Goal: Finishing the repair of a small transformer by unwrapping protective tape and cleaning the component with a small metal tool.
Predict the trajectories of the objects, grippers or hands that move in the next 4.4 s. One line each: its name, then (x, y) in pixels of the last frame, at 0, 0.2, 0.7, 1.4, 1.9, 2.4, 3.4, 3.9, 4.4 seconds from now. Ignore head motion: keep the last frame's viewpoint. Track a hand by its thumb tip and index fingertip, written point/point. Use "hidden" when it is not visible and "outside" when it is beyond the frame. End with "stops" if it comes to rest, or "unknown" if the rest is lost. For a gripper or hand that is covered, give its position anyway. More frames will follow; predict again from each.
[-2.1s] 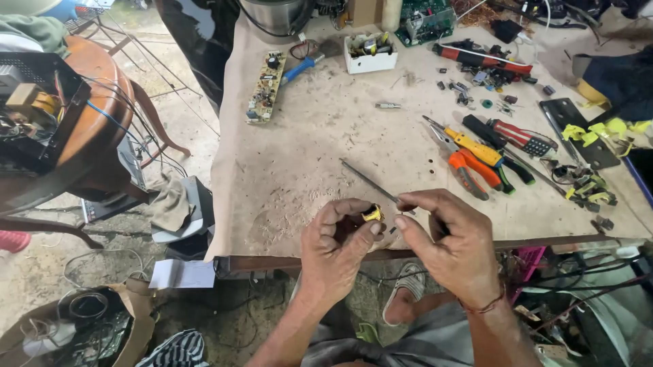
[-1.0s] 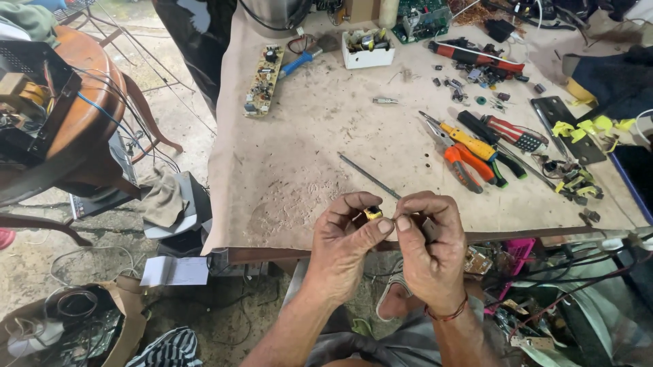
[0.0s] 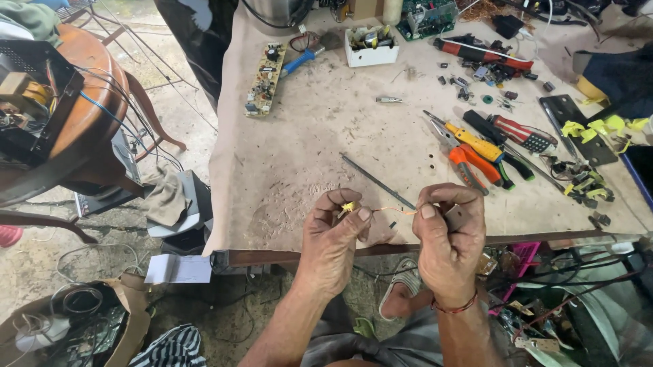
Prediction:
small yellow transformer: (348, 207) (349, 203) (325, 188) (341, 195) (349, 196) (365, 213) (366, 232) (353, 202) (367, 215)
flat metal blade: (455, 217) (467, 210) (398, 183) (408, 187) stops
thin copper wire: (392, 210) (396, 201) (332, 202) (374, 203) (390, 189) (422, 187) (458, 201) (420, 233) (399, 227)
left hand: (367, 212)/(358, 199) (358, 209)/(355, 190) (329, 190)/(326, 175) (357, 203)/(343, 183) (349, 202)/(351, 185) (373, 226)/(360, 204) (363, 236)/(372, 223) (353, 209)/(351, 198) (367, 223)/(366, 211)
right hand: (428, 208)/(436, 200) (439, 200)/(446, 192) (392, 185)/(393, 154) (366, 192)/(362, 183) (399, 185)/(403, 171) (429, 179)/(432, 177) (497, 189)/(501, 191) (401, 245)/(396, 214) (386, 234)/(379, 226)

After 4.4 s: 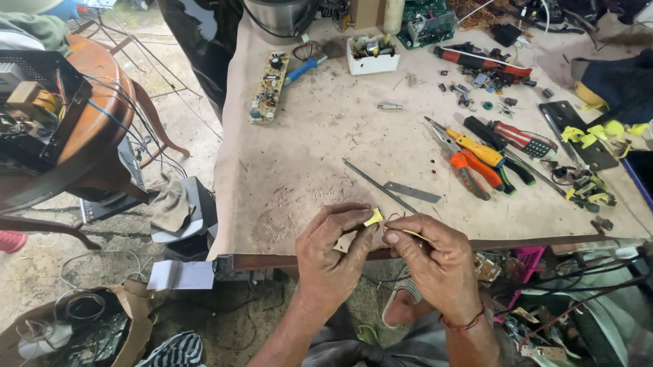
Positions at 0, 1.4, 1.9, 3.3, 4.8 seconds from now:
small yellow transformer: (372, 217) (371, 217) (349, 198) hidden (352, 196)
thin copper wire: (404, 229) (413, 222) (442, 193) (435, 192) (417, 214)
left hand: (372, 225)/(371, 214) (366, 225)/(372, 212) (346, 203)/(345, 192) (402, 194)/(407, 189) (416, 215)/(414, 199)
right hand: (391, 236)/(384, 229) (404, 218)/(404, 206) (475, 178)/(467, 178) (468, 211)/(458, 201) (428, 215)/(426, 206)

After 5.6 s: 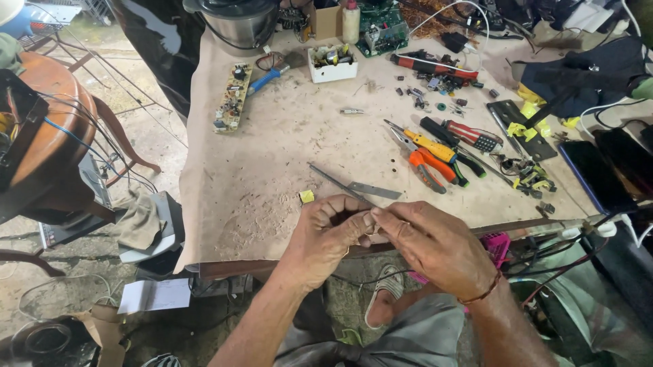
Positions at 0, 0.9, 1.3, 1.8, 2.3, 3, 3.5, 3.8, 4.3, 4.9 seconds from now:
thin copper wire: (371, 221) (394, 230) (387, 231) (395, 252) (387, 247) (388, 226) (411, 239) (398, 276) (417, 261) (410, 253)
left hand: (380, 216)/(378, 215) (395, 242)/(390, 229) (385, 234)/(384, 231) (388, 247)/(391, 243) (383, 246)/(383, 246) (374, 250)/(373, 241) (387, 260)/(395, 261) (380, 244)/(383, 247) (400, 267)/(404, 254) (400, 264)/(406, 260)
right hand: (389, 227)/(379, 215) (402, 233)/(402, 225) (399, 238)/(393, 222) (401, 243)/(406, 269) (394, 251)/(392, 261) (404, 228)/(399, 242) (420, 230)/(422, 234) (418, 281)/(408, 276) (436, 262)/(416, 263) (426, 256)/(418, 264)

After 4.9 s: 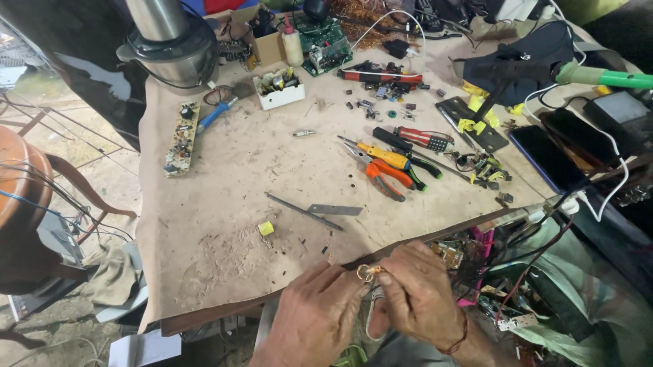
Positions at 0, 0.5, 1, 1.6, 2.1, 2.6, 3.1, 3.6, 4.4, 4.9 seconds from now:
small yellow transformer: (266, 228) (266, 228) (266, 228) (266, 228) (266, 228) (266, 228) (266, 228) (264, 233) (265, 248) (297, 254)
flat metal blade: (335, 210) (335, 210) (335, 210) (335, 210) (335, 210) (335, 210) (328, 210) (334, 206) (322, 249) (318, 266)
thin copper wire: (369, 272) (367, 321) (353, 321) (338, 323) hidden hidden hidden hidden hidden hidden
left hand: (361, 286)/(367, 280) (357, 317)/(356, 301) (343, 339)/(346, 334) (345, 315)/(348, 319) (283, 253)/(252, 219) (277, 247)/(255, 217) (268, 251)/(252, 221) (266, 242)/(263, 229) (271, 256)/(276, 234) (298, 267)/(301, 236)
right hand: (383, 274)/(381, 281) (377, 322)/(377, 330) (350, 316)/(369, 326) (349, 315)/(339, 306) (467, 97)/(458, 104) (412, 96)/(411, 71) (348, 219)/(342, 213) (349, 210)/(349, 199) (328, 262)/(326, 249) (327, 272)/(321, 245)

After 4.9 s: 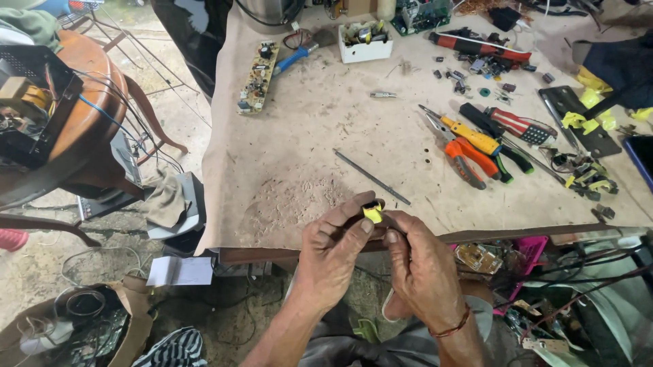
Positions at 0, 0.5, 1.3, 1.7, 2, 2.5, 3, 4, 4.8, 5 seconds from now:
small yellow transformer: (372, 212) (365, 217) (368, 232) (367, 229) (368, 232) (366, 232) (369, 238) (368, 245) stops
flat metal blade: (386, 230) (383, 232) hidden hidden hidden (397, 244) (384, 253) (378, 260) hidden hidden
left hand: (369, 226)/(374, 196) (365, 232)/(360, 208) (372, 247)/(359, 230) (369, 246)/(359, 226) (366, 247)/(357, 230) (367, 249)/(355, 227) (367, 251)/(366, 228) (365, 256)/(366, 235) (370, 259)/(369, 238) (371, 260)/(368, 239)
right hand: (390, 239)/(388, 211) (391, 250)/(384, 214) (385, 258)/(379, 223) (391, 267)/(379, 230) (386, 268)/(378, 233) (394, 263)/(398, 230) (388, 264)/(384, 250) (385, 269)/(387, 249) (387, 275)/(381, 245) (389, 275)/(381, 246)

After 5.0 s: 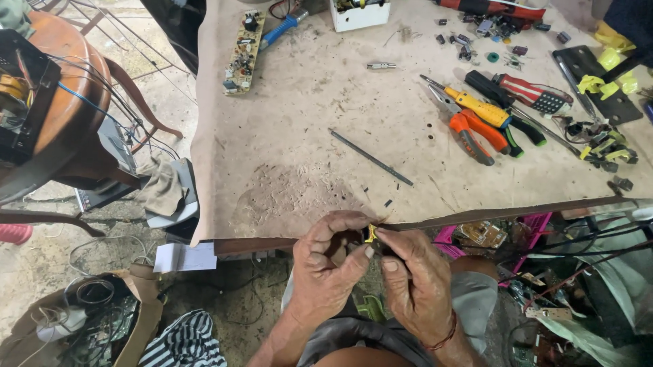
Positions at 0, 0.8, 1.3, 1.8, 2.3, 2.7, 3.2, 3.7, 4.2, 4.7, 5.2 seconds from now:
small yellow transformer: (369, 234) (378, 240) (374, 236) (381, 242) (384, 240) (378, 231) (379, 227) (374, 222) (368, 228) (365, 217) (351, 212)
flat metal blade: hidden hidden (406, 259) (415, 254) (425, 238) (430, 238) (432, 240) (439, 233) (444, 228) (435, 211) (428, 195)
strip of yellow tape: hidden hidden hidden (385, 242) (393, 229) (391, 232) (397, 224) (399, 221) (397, 217) (432, 216) (395, 187)
left hand: (369, 249)/(366, 227) (377, 249)/(374, 229) (369, 245)/(372, 228) (385, 256)/(379, 235) (376, 240)/(388, 225) (396, 247)/(387, 217) (394, 238)/(388, 221) (379, 234)/(384, 209) (376, 237)/(381, 216) (367, 232)/(370, 202) (340, 219)/(351, 197)
right hand: (389, 262)/(380, 231) (407, 257)/(391, 232) (387, 254)/(400, 216) (395, 248)/(411, 233) (409, 228)/(430, 219) (411, 237)/(423, 223) (413, 227)/(433, 216) (422, 229)/(442, 210) (423, 216)/(443, 202) (446, 210)/(465, 201) (417, 185)/(411, 174)

